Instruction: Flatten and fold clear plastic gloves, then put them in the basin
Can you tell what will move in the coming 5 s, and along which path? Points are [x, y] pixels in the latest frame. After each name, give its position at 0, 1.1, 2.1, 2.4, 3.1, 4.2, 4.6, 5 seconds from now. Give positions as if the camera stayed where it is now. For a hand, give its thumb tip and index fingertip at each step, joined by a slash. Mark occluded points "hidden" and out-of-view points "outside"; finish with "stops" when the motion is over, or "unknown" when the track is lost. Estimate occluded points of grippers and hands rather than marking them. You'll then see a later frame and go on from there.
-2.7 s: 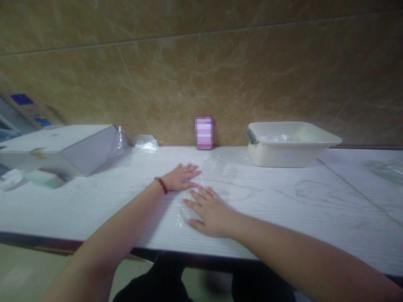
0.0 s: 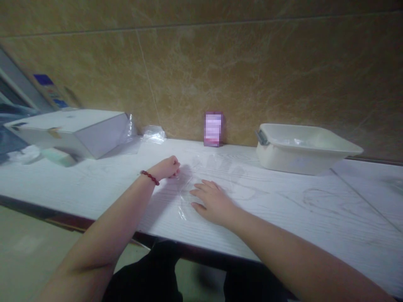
clear plastic glove: [205, 180] [202, 187] stops
left hand: [180, 166]/[179, 168] [192, 174]/[192, 164] [187, 175]/[188, 175] [185, 182]/[189, 178] [186, 189]/[192, 180] unknown
right hand: [194, 204]/[190, 194] [202, 182]/[202, 170] [206, 184]/[200, 185] [209, 185]/[202, 186] [210, 185]/[204, 184] [212, 184]/[206, 185] [203, 186]/[200, 181] [204, 187]/[203, 181]

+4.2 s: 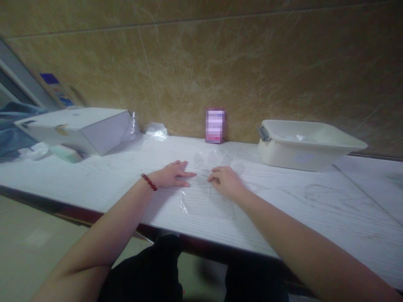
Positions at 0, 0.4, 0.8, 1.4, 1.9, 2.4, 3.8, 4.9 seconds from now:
clear plastic glove: [205, 185] [205, 184] [205, 184] [206, 184] [206, 183] [208, 184] [215, 182] [214, 182]
right hand: [214, 179]/[208, 180] [205, 181]/[202, 176] [206, 182]/[205, 177] [209, 182]/[209, 175] [231, 163]/[231, 164] [244, 164]/[247, 162] [234, 163]/[233, 157] [232, 165]/[228, 160]

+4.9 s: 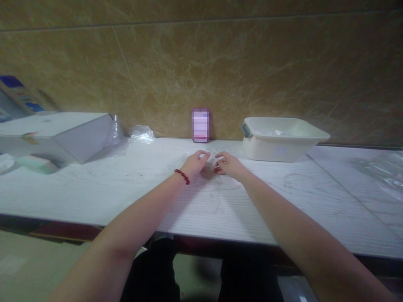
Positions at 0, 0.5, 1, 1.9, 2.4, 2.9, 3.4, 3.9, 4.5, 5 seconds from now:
left hand: [210, 153]/[207, 155] [209, 156]/[207, 156] [202, 164]/[204, 160] [200, 166]/[202, 162] [204, 168]/[209, 163] [202, 177]/[208, 172] [201, 177]/[206, 172] [199, 174]/[204, 168] [189, 166]/[191, 159] [186, 165]/[189, 158]
right hand: [218, 162]/[215, 158] [217, 165]/[212, 159] [218, 167]/[213, 163] [219, 177]/[216, 169] [220, 179]/[215, 168] [221, 180]/[215, 168] [222, 179]/[216, 168] [219, 176]/[217, 168] [212, 181]/[209, 178] [208, 211]/[212, 207]

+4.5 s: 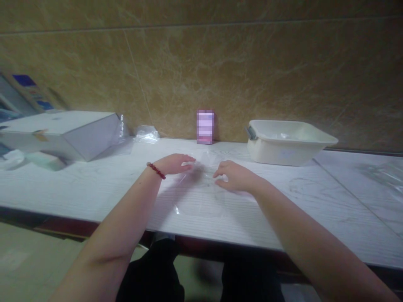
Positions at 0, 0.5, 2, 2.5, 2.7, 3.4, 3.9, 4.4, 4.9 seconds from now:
clear plastic glove: [203, 183] [200, 183] [206, 176] [207, 177] [206, 177] [204, 180] [204, 179] [204, 174] [204, 173]
left hand: [194, 167]/[196, 160] [191, 166]/[194, 159] [193, 193]/[205, 175] [190, 183]/[202, 178] [191, 178]/[200, 175] [188, 189]/[200, 181] [190, 185]/[200, 182] [189, 180]/[195, 180] [188, 182]/[196, 176]
right hand: [217, 183]/[214, 180] [213, 213]/[217, 209] [222, 182]/[219, 183] [232, 196]/[215, 167] [229, 198]/[212, 168] [222, 188]/[211, 183] [219, 181]/[216, 184] [221, 180]/[219, 182] [221, 177]/[219, 178]

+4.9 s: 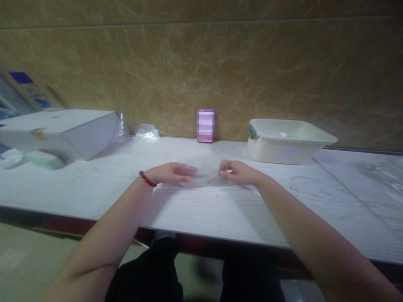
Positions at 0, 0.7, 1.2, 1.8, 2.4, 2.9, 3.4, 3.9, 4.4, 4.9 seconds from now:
left hand: [190, 181]/[197, 174] [191, 172]/[196, 177] [192, 174]/[196, 177] [194, 172]/[192, 176] [194, 167]/[191, 171] [194, 166]/[192, 167] [196, 165]/[193, 161] [188, 161]/[186, 155] [190, 162]/[187, 156] [194, 165]/[193, 161]
right hand: [222, 175]/[221, 176] [220, 172]/[222, 174] [220, 173]/[222, 176] [221, 174]/[223, 175] [223, 169]/[227, 171] [221, 169]/[224, 170] [223, 169]/[224, 166] [224, 168]/[225, 160] stops

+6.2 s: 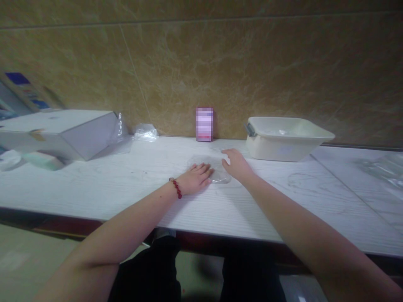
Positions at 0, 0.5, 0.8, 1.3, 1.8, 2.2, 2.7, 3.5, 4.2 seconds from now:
left hand: [210, 181]/[214, 171] [209, 177]/[212, 168] [206, 175]/[208, 166] [203, 180]/[200, 162] [214, 180]/[215, 159] [209, 181]/[212, 160] [191, 182]/[197, 158] [188, 183]/[193, 157] [207, 193]/[213, 163]
right hand: [223, 161]/[221, 152] [213, 168]/[213, 161] [213, 170]/[214, 160] unknown

